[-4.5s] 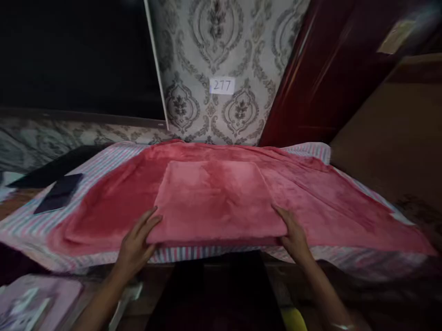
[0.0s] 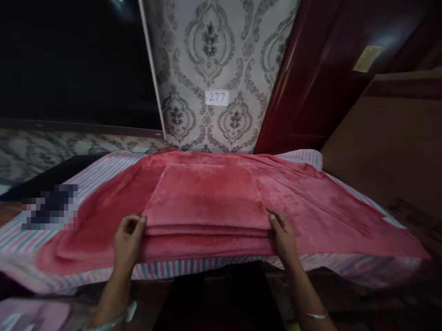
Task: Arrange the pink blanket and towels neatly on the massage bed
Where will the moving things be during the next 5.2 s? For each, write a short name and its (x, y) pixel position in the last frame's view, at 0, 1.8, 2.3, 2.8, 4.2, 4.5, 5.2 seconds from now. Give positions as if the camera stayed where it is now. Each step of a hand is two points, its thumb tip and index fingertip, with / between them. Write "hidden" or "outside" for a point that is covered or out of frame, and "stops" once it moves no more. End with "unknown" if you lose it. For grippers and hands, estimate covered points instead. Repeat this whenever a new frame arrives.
right hand: (270, 216)/(266, 211) (258, 186)/(254, 184) (248, 168)/(243, 170) (246, 171)/(244, 178) unknown

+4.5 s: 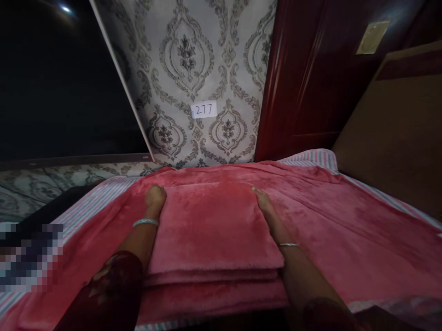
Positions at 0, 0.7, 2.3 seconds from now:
folded pink plush towel: (211, 227) (206, 229) (201, 228)
left hand: (162, 188)/(160, 190) (139, 244)/(134, 248) (129, 273)/(126, 282)
right hand: (251, 186)/(246, 191) (260, 204)/(249, 210) (273, 262)/(273, 260)

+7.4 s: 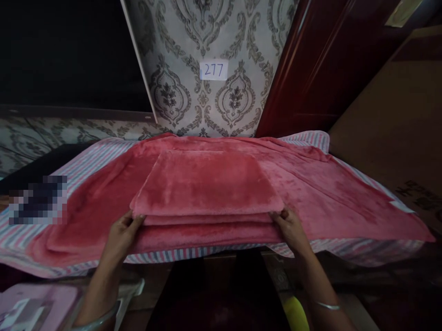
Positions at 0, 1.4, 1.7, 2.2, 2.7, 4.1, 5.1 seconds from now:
left hand: (150, 214)/(146, 212) (146, 215)/(149, 196) (137, 217)/(146, 205) (136, 221)/(142, 208) (191, 194)/(183, 175) (206, 180)/(205, 163) (189, 196)/(186, 182)
right hand: (269, 209)/(265, 203) (272, 210)/(270, 203) (272, 211)/(271, 214) (280, 211)/(278, 207) (221, 199)/(221, 180) (217, 174)/(213, 160) (225, 214)/(220, 198)

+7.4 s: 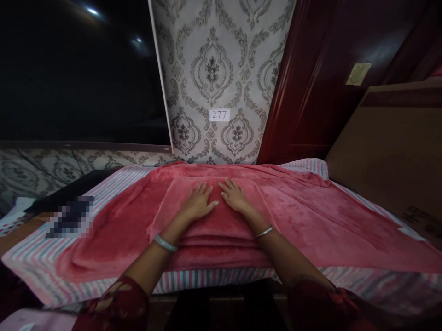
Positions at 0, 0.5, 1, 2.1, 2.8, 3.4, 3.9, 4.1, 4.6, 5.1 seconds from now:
left hand: (216, 203)/(211, 189) (220, 217)/(215, 201) (198, 248)/(208, 233) (225, 257)/(228, 233) (196, 221)/(191, 203) (195, 224)/(190, 207) (194, 222)/(189, 205) (194, 222)/(189, 206) (188, 229)/(185, 212) (182, 214)/(185, 203)
right hand: (222, 194)/(219, 184) (219, 205)/(218, 193) (233, 242)/(225, 227) (250, 231)/(246, 217) (215, 222)/(214, 206) (223, 239)/(219, 221) (242, 218)/(242, 202) (243, 224)/(242, 208) (257, 240)/(253, 223) (246, 213)/(241, 200)

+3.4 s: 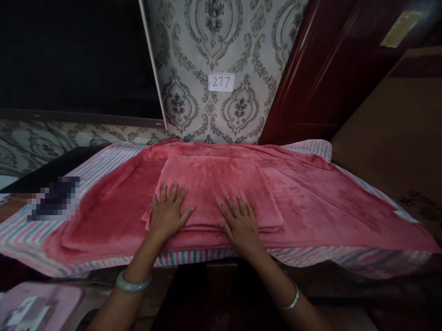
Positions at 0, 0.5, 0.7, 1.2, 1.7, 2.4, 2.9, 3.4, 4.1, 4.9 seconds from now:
left hand: (192, 207)/(186, 189) (191, 205)/(185, 187) (190, 205)/(185, 188) (184, 212)/(181, 194) (178, 198)/(180, 186) (207, 182)/(205, 172) (205, 182)/(205, 171) (224, 202)/(222, 185) (221, 222)/(220, 202) unknown
right hand: (222, 222)/(218, 204) (243, 201)/(243, 185) (242, 207)/(242, 191) (256, 222)/(252, 206) (248, 196)/(243, 183) (210, 183)/(211, 172) (221, 224)/(216, 206) (236, 172)/(239, 161) (235, 178)/(238, 168) (236, 177)/(239, 168)

